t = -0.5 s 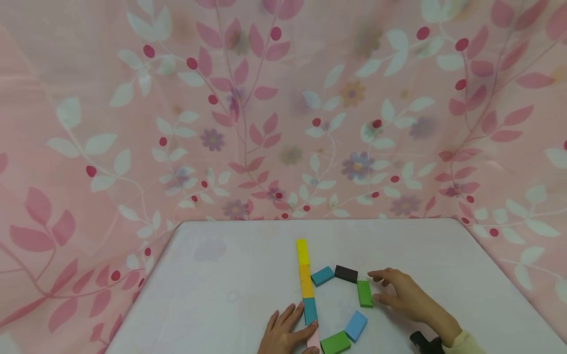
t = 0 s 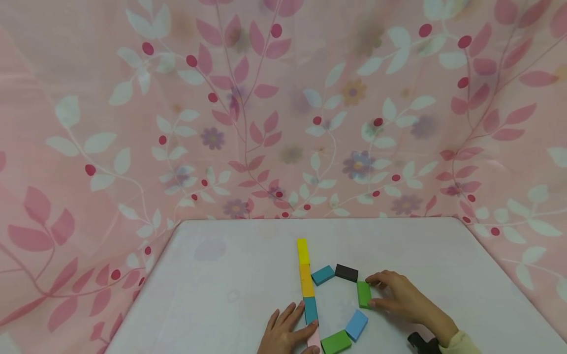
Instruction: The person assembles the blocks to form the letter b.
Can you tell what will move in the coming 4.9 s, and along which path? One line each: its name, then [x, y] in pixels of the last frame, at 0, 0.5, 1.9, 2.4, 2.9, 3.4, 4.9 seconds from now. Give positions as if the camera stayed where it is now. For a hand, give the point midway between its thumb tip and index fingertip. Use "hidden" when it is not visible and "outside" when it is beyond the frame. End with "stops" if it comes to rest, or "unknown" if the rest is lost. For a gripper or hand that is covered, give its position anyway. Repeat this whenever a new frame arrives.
right hand: [365, 296] [364, 298] [357, 279] [356, 280] [356, 280] [356, 281] [380, 266]

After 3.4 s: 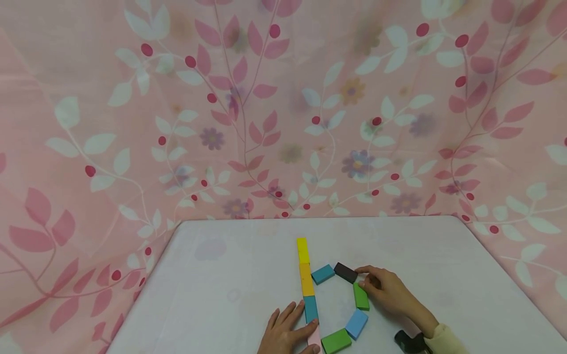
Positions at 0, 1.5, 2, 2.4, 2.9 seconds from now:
left hand: [320, 334] [317, 327] [272, 294] stops
right hand: [356, 279] [379, 264] stops

